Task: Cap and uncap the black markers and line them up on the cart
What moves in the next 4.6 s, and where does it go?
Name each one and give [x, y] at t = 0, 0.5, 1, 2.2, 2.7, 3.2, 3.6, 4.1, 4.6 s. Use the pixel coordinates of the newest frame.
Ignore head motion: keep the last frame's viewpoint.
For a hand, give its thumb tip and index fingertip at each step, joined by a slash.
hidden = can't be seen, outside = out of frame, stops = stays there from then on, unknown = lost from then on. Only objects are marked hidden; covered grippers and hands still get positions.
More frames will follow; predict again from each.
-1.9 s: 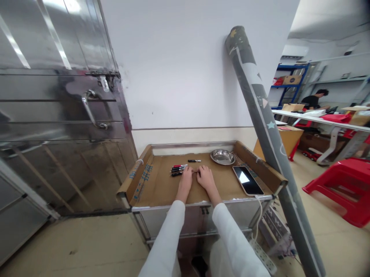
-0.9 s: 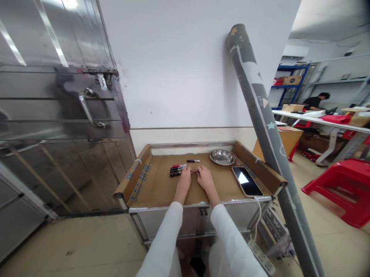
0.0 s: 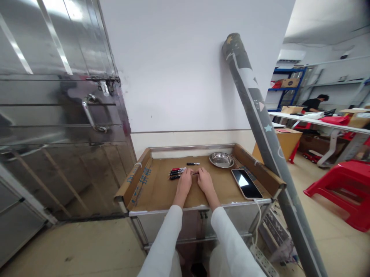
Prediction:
black marker cap: [195, 173] [194, 173] [194, 173] [194, 174] [194, 174] [194, 174] [198, 171] [201, 170] [204, 170]
right hand: [199, 175]/[196, 174] [198, 175]/[195, 174] [196, 176]/[193, 175] [195, 176]/[193, 176] [195, 176]/[193, 175] [196, 175]/[193, 175] [199, 172]/[196, 172] [202, 171]/[200, 170] [204, 170]/[203, 170]

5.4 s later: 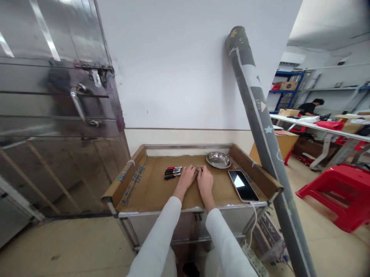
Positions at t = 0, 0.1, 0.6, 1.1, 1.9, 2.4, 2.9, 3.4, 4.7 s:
black marker: [196, 168] [195, 169] [188, 168] [177, 172] [169, 180] [170, 181] [170, 181] [170, 181] [190, 169]
left hand: [196, 172]/[196, 173] [194, 172]/[196, 172] [188, 171]/[190, 169] [182, 175]/[183, 172] [181, 182]/[180, 177] [188, 183]/[190, 180] [189, 182]/[191, 179] [185, 180]/[189, 178] [189, 171]/[188, 166]
right hand: [201, 170]/[200, 170] [201, 170]/[199, 170] [196, 175]/[194, 164] [195, 177]/[194, 172] [194, 180]/[194, 173] [194, 180]/[195, 174] [195, 180]/[195, 175] [195, 180]/[194, 175] [196, 175]/[195, 172]

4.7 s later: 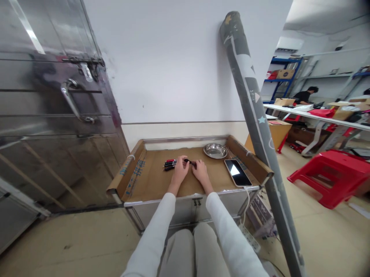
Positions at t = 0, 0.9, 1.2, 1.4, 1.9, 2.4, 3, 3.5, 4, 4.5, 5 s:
left hand: [188, 162]/[187, 158] [182, 161]/[183, 159] [183, 163]/[185, 161] [184, 165]/[186, 162] [183, 165]/[188, 165] stops
right hand: [194, 166]/[193, 163] [195, 165]/[194, 164] [196, 164]/[194, 163] [195, 164]/[193, 163] [196, 165]/[195, 165] [202, 165]/[201, 159] [201, 163]/[201, 160] [203, 164]/[200, 162] [196, 165]/[193, 164] [192, 165]/[189, 167] [197, 165]/[193, 162]

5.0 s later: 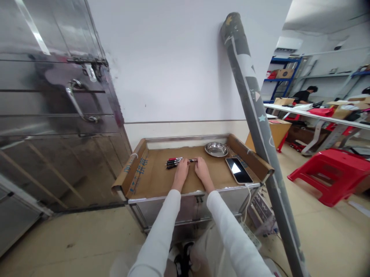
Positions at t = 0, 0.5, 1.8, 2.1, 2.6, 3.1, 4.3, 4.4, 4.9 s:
black marker: [172, 167] [172, 167] [172, 167] [172, 167] [182, 163] [189, 164] [187, 163] stops
left hand: [188, 165]/[190, 165] [188, 165]/[191, 164] [183, 166]/[185, 164] [176, 169]/[177, 166] [185, 166]/[187, 163] [190, 166]/[191, 160] [183, 165]/[186, 162] stops
right hand: [198, 164]/[194, 161] [197, 164]/[194, 162] [198, 163]/[196, 164] [193, 166]/[188, 165] [195, 167]/[192, 159] [192, 168]/[191, 165] [191, 167]/[190, 168] [192, 167]/[190, 169] [194, 166]/[193, 167]

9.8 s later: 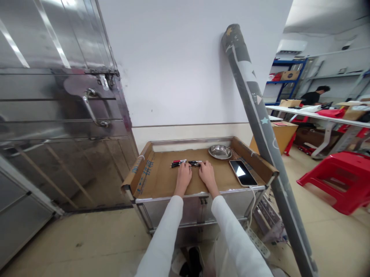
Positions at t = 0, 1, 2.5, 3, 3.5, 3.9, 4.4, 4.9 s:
black marker: [176, 166] [176, 166] [176, 166] [177, 165] [179, 165] [189, 164] [194, 167] [194, 166]
left hand: [189, 169]/[191, 167] [189, 169]/[192, 166] [190, 171]/[192, 166] [182, 169]/[181, 163] [179, 168]/[179, 166] [188, 166]/[189, 166] [194, 168]/[196, 166] [194, 166]/[195, 164]

